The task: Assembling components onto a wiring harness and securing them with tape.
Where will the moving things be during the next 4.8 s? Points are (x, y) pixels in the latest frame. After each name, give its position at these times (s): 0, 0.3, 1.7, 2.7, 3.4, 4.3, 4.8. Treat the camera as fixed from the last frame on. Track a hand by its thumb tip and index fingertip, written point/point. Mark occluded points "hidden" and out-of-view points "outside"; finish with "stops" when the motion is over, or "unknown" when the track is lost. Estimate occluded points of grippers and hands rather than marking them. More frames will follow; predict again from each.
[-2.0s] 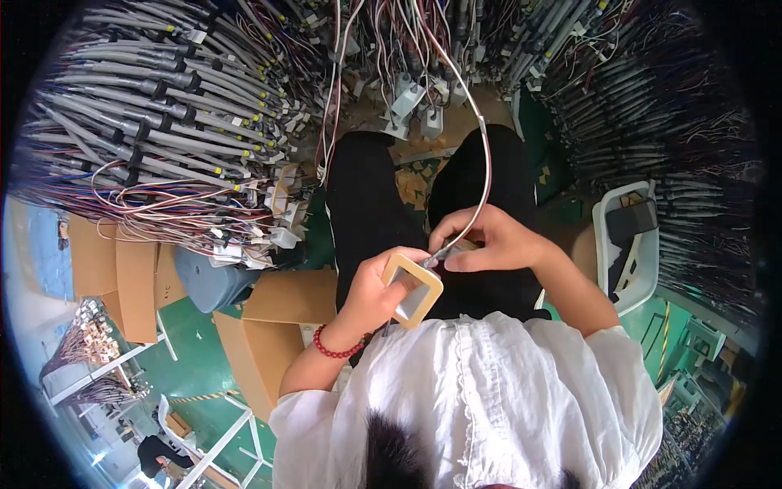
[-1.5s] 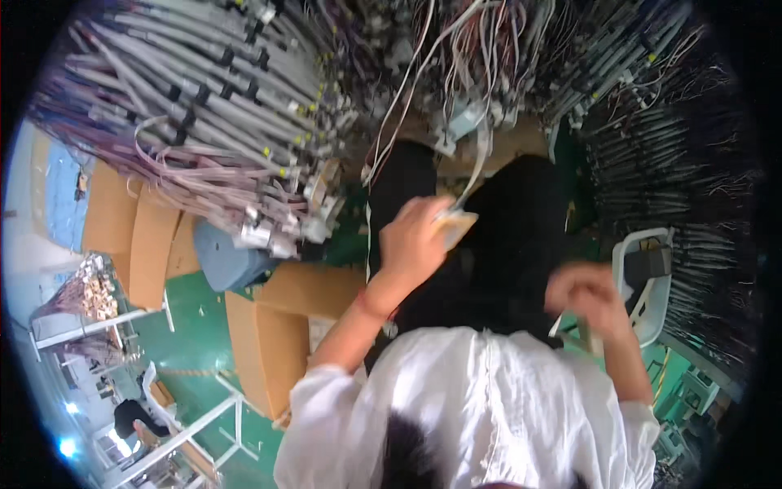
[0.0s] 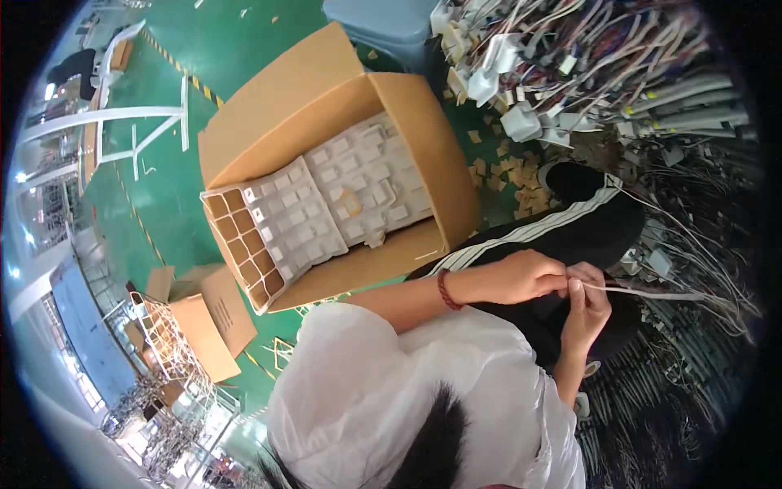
white plastic housing with tan rim: (351, 203) (334, 208) (654, 344) (646, 364) (643, 377) (611, 393) (621, 390)
red and white wire lead: (648, 293) (660, 274) (665, 356) (656, 379) (662, 362) (653, 311) (656, 305)
left hand: (559, 282)/(558, 286) (340, 188)/(337, 183) (595, 306)/(593, 295) (597, 322)/(606, 322) (596, 334)/(607, 335) (601, 301)/(600, 301) (597, 301)/(599, 294)
right hand: (577, 277)/(574, 270) (612, 284)/(601, 276) (622, 339)/(627, 335) (615, 371)/(627, 373) (624, 359)/(638, 348) (622, 300)/(614, 295) (601, 309)/(617, 287)

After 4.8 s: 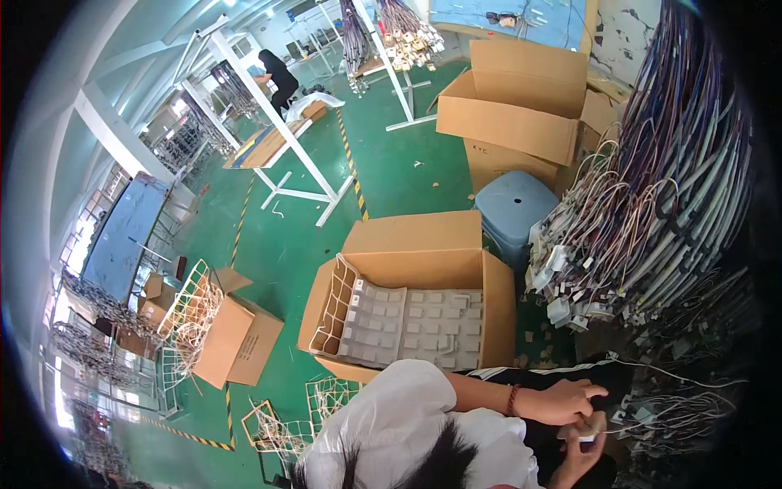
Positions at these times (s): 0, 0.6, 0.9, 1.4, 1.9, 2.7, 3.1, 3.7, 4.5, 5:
white plastic housing with tan rim: (584, 430) (654, 420) (651, 425) (650, 439) (646, 447) (643, 425) (645, 420) (627, 440) (631, 439) (635, 439)
red and white wire lead: (629, 429) (618, 437) (610, 443) (613, 449) (611, 454) (625, 427) (622, 427) (602, 439) (600, 437) (599, 444)
left hand: (577, 423)/(580, 418) (569, 432)/(566, 435) (564, 440)/(562, 441) (590, 410)/(592, 422) (588, 421)/(594, 444) (554, 415)/(580, 414) (551, 418)/(574, 418) (572, 418)/(571, 416) (578, 440)/(570, 443) (577, 451)/(573, 457)
right hand: (579, 430)/(596, 417) (579, 437)/(582, 429) (581, 445)/(579, 441) (583, 447)/(576, 449) (575, 441)/(571, 442) (594, 432)/(599, 423) (591, 435)/(596, 431) (568, 443)/(573, 450) outside outside

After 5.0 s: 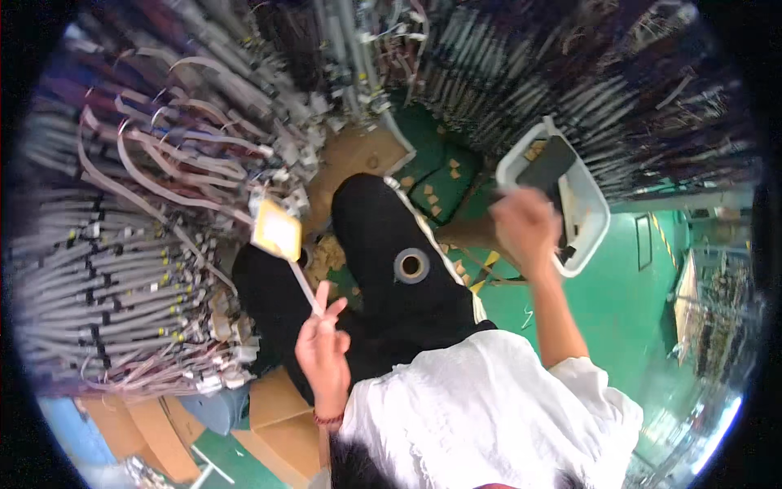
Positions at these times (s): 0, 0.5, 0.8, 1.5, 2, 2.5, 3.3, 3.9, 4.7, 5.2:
white plastic housing with tan rim: (277, 230) (254, 245) (272, 238) (267, 242) (273, 239) (276, 233) (267, 230) (258, 237) (269, 232) (273, 240)
red and white wire lead: (304, 287) (292, 289) (298, 291) (303, 288) (308, 286) (304, 284) (292, 287) (287, 286) (295, 281) (299, 284)
dark gray foam pad: hidden (319, 326) (318, 329) (322, 327) (325, 329) (327, 326) (317, 310) (323, 292) (309, 309) (315, 313)
left hand: (324, 319)/(335, 312) (308, 333)/(321, 329) (309, 334)/(319, 330) (315, 333)/(324, 328) (317, 333)/(324, 329) (316, 331)/(330, 325) (307, 327)/(317, 319) (307, 328)/(313, 317) (315, 322)/(324, 319) (320, 330)/(329, 322)
right hand: (499, 210)/(500, 198) (334, 325)/(325, 322) (326, 330)/(322, 324) (334, 331)/(324, 323) (339, 331)/(327, 325) (331, 319)/(332, 323) (351, 289)/(341, 290) (333, 282)/(331, 285) (316, 307)/(312, 307) (321, 307)/(310, 311)

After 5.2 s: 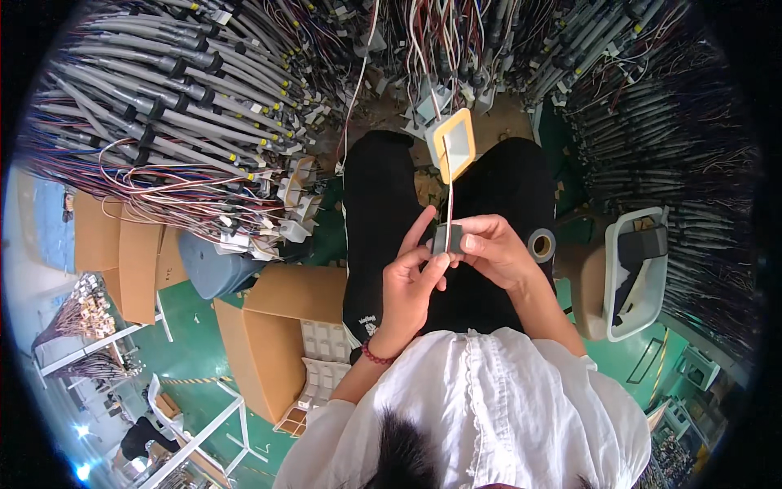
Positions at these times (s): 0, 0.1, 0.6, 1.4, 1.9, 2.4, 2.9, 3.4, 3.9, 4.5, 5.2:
white plastic housing with tan rim: (452, 144) (438, 147) (428, 151) (434, 151) (428, 231) (435, 274) (437, 279) (446, 268) (443, 260) (444, 245) (426, 222)
red and white wire lead: (450, 202) (452, 202) (446, 202) (442, 204) (423, 160) (503, 176) (489, 170) (480, 158) (489, 170) (441, 152) (413, 144)
dark gray foam pad: (447, 238) (452, 241) (450, 246) (454, 235) hidden hidden hidden hidden hidden hidden (416, 211)
left hand: (441, 257)/(453, 254) (443, 259)/(455, 258) (452, 262)/(458, 262) (441, 159)/(421, 114) (425, 237)/(417, 200) (437, 268)/(416, 198) (444, 274)/(416, 198) (453, 264)/(423, 195) (446, 265)/(413, 198) (415, 252)/(437, 199) (389, 212)/(424, 197)
right hand: (469, 236)/(439, 233) (475, 236)/(440, 237) (462, 240)/(441, 239) (464, 227)/(442, 230) (453, 266)/(446, 249) (441, 249)/(435, 238) (443, 257)/(426, 243) (487, 213)/(442, 178) (461, 254)/(457, 240) (522, 201)/(489, 188) (441, 265)/(435, 256)

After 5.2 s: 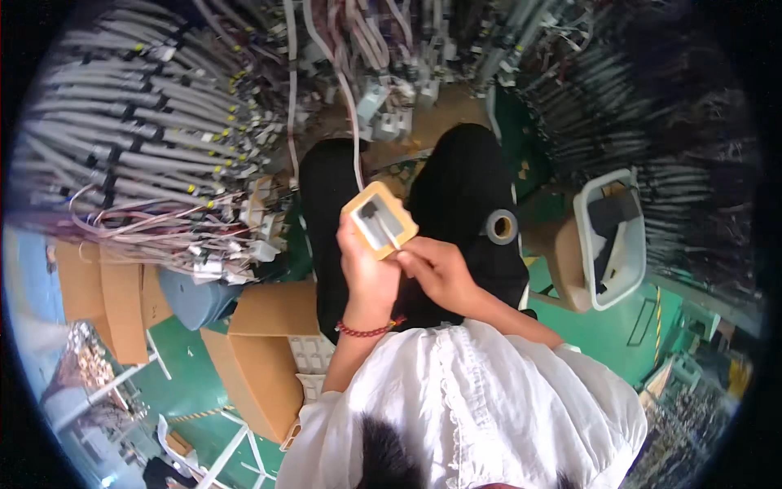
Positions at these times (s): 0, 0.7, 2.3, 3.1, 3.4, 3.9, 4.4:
white plastic housing with tan rim: (380, 220) (403, 241) (393, 296) (389, 285) (389, 259) (395, 262) (384, 293)
red and white wire lead: (357, 147) (397, 168) (459, 182) (456, 174) (460, 179) (434, 178) (458, 181)
roll of gray tape: (501, 226) (482, 233) (435, 280) (449, 290) (444, 265) (400, 216) (421, 264)
left hand: (343, 216)/(375, 197) (404, 240)/(409, 225) (400, 290)/(392, 183) (395, 275)/(384, 245) (378, 264)/(370, 265) (379, 266)/(370, 276) (380, 273)/(362, 271)
right hand: (401, 260)/(394, 252) (481, 261)/(478, 212) (453, 318)/(404, 280) (478, 322)/(421, 275) (471, 289)/(426, 265) (476, 204)/(425, 263) (439, 302)/(404, 241)

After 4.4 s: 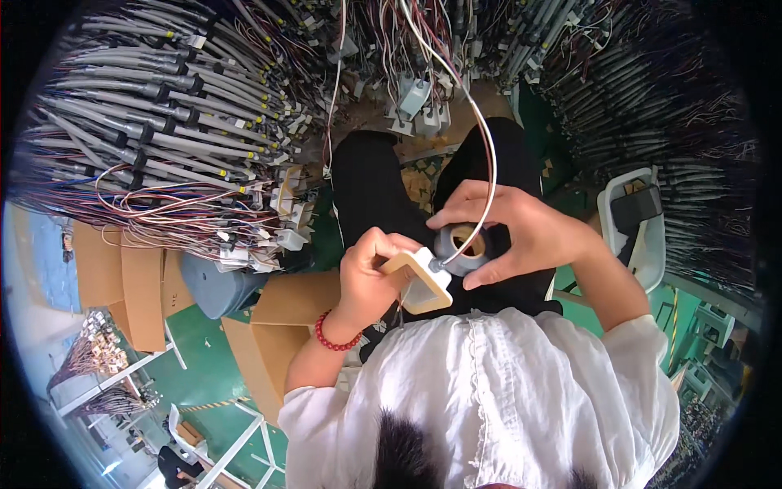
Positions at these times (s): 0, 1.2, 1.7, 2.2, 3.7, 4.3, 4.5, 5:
white plastic housing with tan rim: (419, 280) (406, 271) (423, 277) (419, 294) (411, 294) (420, 282) (423, 276) (442, 211)
red and white wire lead: (492, 171) (465, 172) (465, 179) (476, 175) (477, 166) (472, 151) (490, 150) (458, 107)
roll of gray tape: (462, 247) (433, 227) (472, 271) (452, 255) (462, 247) (458, 236) (470, 238) hidden
left hand: (415, 260)/(399, 257) (396, 263)/(385, 268) (404, 267)/(410, 262) (414, 280)/(418, 260) (421, 277)/(429, 261) (425, 269)/(431, 252) (409, 263)/(428, 250) (434, 224)/(418, 176)
right hand: (476, 288)/(443, 227) (468, 262)/(458, 222) (478, 249)/(450, 276) (465, 286)/(425, 243) (467, 265)/(442, 249) (454, 254)/(435, 242) (465, 249)/(459, 246) (534, 231)/(527, 227)

